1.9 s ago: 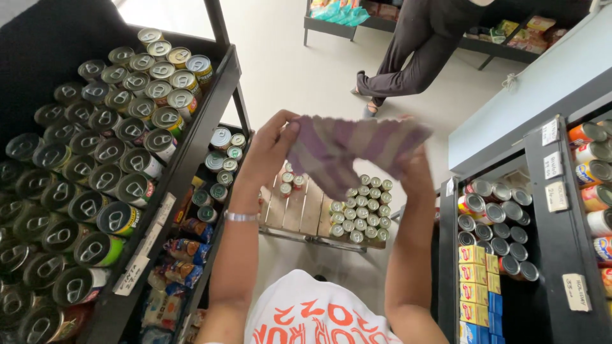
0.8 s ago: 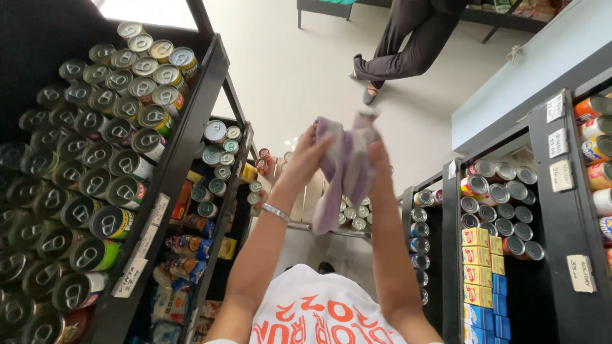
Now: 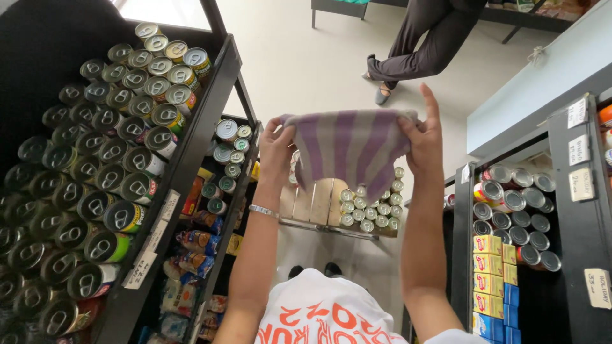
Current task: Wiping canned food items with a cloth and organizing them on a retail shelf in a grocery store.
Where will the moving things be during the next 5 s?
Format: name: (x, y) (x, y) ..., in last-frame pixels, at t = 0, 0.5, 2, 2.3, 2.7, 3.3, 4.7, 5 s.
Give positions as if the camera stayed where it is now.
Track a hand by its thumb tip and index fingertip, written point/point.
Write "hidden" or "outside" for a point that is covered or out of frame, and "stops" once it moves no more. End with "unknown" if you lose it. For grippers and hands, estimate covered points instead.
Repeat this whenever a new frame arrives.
purple and white striped cloth: (346, 145) (329, 139) (332, 128) (334, 137) (337, 132) (341, 122) (344, 140) (337, 150)
left hand: (296, 126)/(291, 118) (292, 106)/(291, 95) (276, 113)/(281, 94) (285, 128)/(290, 108) (279, 117)/(280, 114) (285, 110)/(279, 100) (311, 126)/(302, 123) (349, 150)/(343, 140)
right hand: (401, 117)/(430, 84) (375, 116)/(397, 87) (399, 100)/(391, 86) (397, 110)/(391, 89) (402, 96)/(394, 86) (420, 84)/(417, 80) (379, 118)/(384, 125) (345, 148)/(349, 141)

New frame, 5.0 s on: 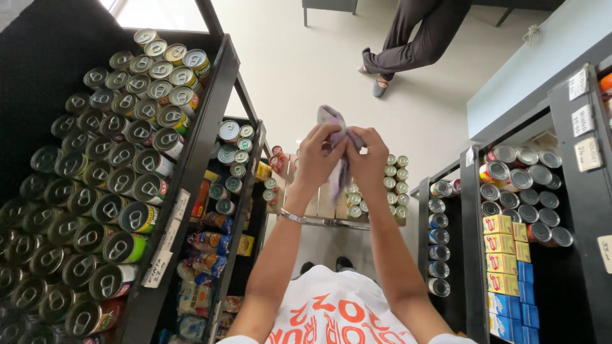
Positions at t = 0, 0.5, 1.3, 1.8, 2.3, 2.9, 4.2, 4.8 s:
purple and white striped cloth: (336, 139) (334, 144) (337, 155) (353, 165) (335, 142) (332, 141) (336, 152) (348, 161)
left hand: (348, 138)/(342, 128) (327, 137)/(325, 128) (318, 153)/(326, 134) (336, 169)/(335, 146) (336, 101)/(313, 67) (321, 139)/(306, 116) (323, 142)/(324, 127) (325, 145)/(331, 129)
right hand: (344, 136)/(348, 129) (340, 135)/(344, 127) (350, 149)/(348, 142) (379, 130)/(376, 122) (360, 127)/(355, 106) (355, 141)/(385, 108) (352, 159)/(355, 147) (367, 144)/(362, 131)

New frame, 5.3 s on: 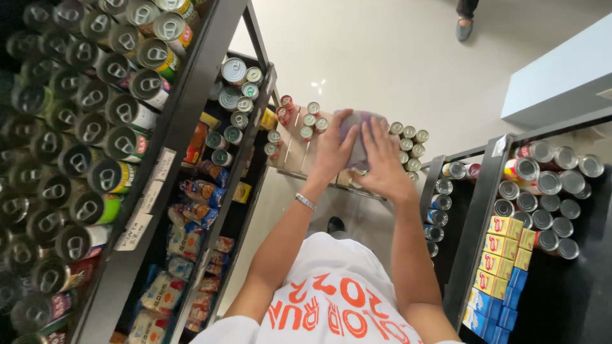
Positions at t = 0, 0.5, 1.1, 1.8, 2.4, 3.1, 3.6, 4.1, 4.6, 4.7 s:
purple and white striped cloth: (359, 136) (344, 146) (340, 138) (326, 105) (355, 111) (360, 101) (358, 100) (359, 99) (363, 98) (350, 99)
red Mega sardines can: (283, 115) (283, 115) (288, 82) (307, 106) (329, 102) (326, 81) (335, 94) (337, 100) (333, 104) (319, 104)
left hand: (356, 129)/(351, 109) (333, 134)/(327, 128) (298, 88)/(276, 68) (318, 113)/(305, 89) (323, 100)/(326, 72) (328, 81)/(336, 67) (351, 88)/(342, 65) (341, 96)/(337, 68) (356, 112)/(337, 84) (311, 99)/(312, 67)
right hand: (347, 170)/(363, 125) (343, 171)/(335, 129) (347, 137)/(347, 138) (311, 120)/(330, 92) (345, 117)/(349, 113) (361, 85)/(373, 77) (376, 92)/(349, 83) (364, 90)/(350, 90) (356, 92)/(348, 87) (344, 97)/(339, 109)

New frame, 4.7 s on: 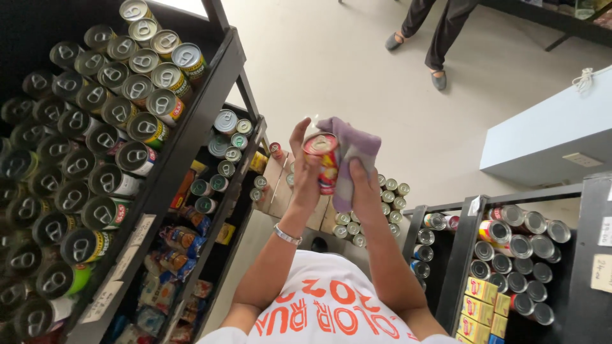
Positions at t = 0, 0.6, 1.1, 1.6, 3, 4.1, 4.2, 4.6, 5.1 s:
purple and white striped cloth: (354, 158) (358, 166) (386, 202) (352, 203) outside outside outside outside outside
red Mega sardines can: (322, 161) (314, 130) (347, 219) (306, 233) outside outside outside outside outside
left hand: (313, 159)/(318, 124) (326, 141)/(298, 104) (362, 217)/(360, 191) (325, 233)/(314, 209) outside outside outside outside outside
right hand: (348, 156)/(342, 166) (394, 165)/(370, 153) (432, 236)/(372, 203) (392, 200)/(341, 201) outside outside outside outside outside

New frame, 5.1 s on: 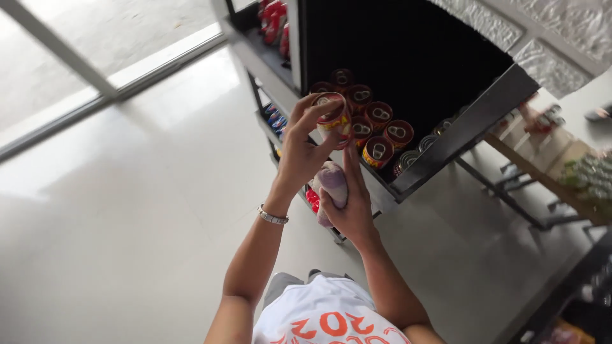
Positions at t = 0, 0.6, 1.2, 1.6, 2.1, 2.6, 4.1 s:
purple and white striped cloth: (331, 189) (327, 145) (346, 142) (356, 141) (351, 153) (356, 167) outside
red Mega sardines can: (332, 117) (352, 86) outside hidden hidden hidden hidden
left hand: (340, 128)/(338, 102) (358, 100)/(365, 61) (397, 20)/outside (409, 6)/outside (400, 28)/(403, 25) (399, 47)/(394, 47) (545, 332)/(570, 317)
right hand: (321, 191)/(342, 148) (319, 144)/(351, 115) (347, 140)/(361, 125) (353, 140)/(368, 123) (344, 153)/(366, 137) (352, 172)/(376, 153) outside

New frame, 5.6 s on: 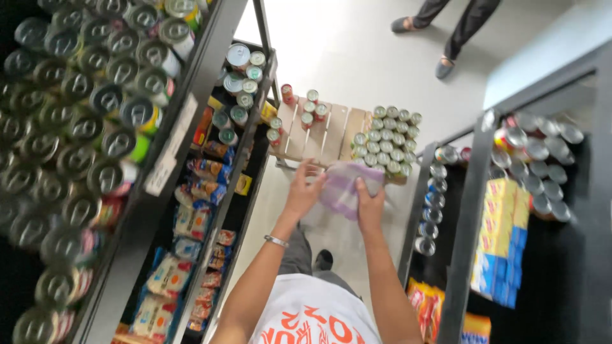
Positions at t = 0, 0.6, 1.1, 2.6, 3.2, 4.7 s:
purple and white striped cloth: (350, 188) (344, 104) (343, 114) (348, 34) (357, 30) (325, 164)
red Mega sardines can: (288, 94) (288, 94) (295, 92) (340, 85) (345, 76) (282, 138)
left hand: (324, 176)/(314, 159) (300, 95)/(284, 87) (306, 79)/(289, 60) (322, 13)/(324, 13) (344, 19)/(318, 0) (289, 167)/(254, 136)
right hand: (357, 179)/(370, 178) (346, 93)/(357, 97) (345, 110)/(351, 112) (333, 46)/(361, 21) (366, 18)/(348, 19) (352, 167)/(334, 138)

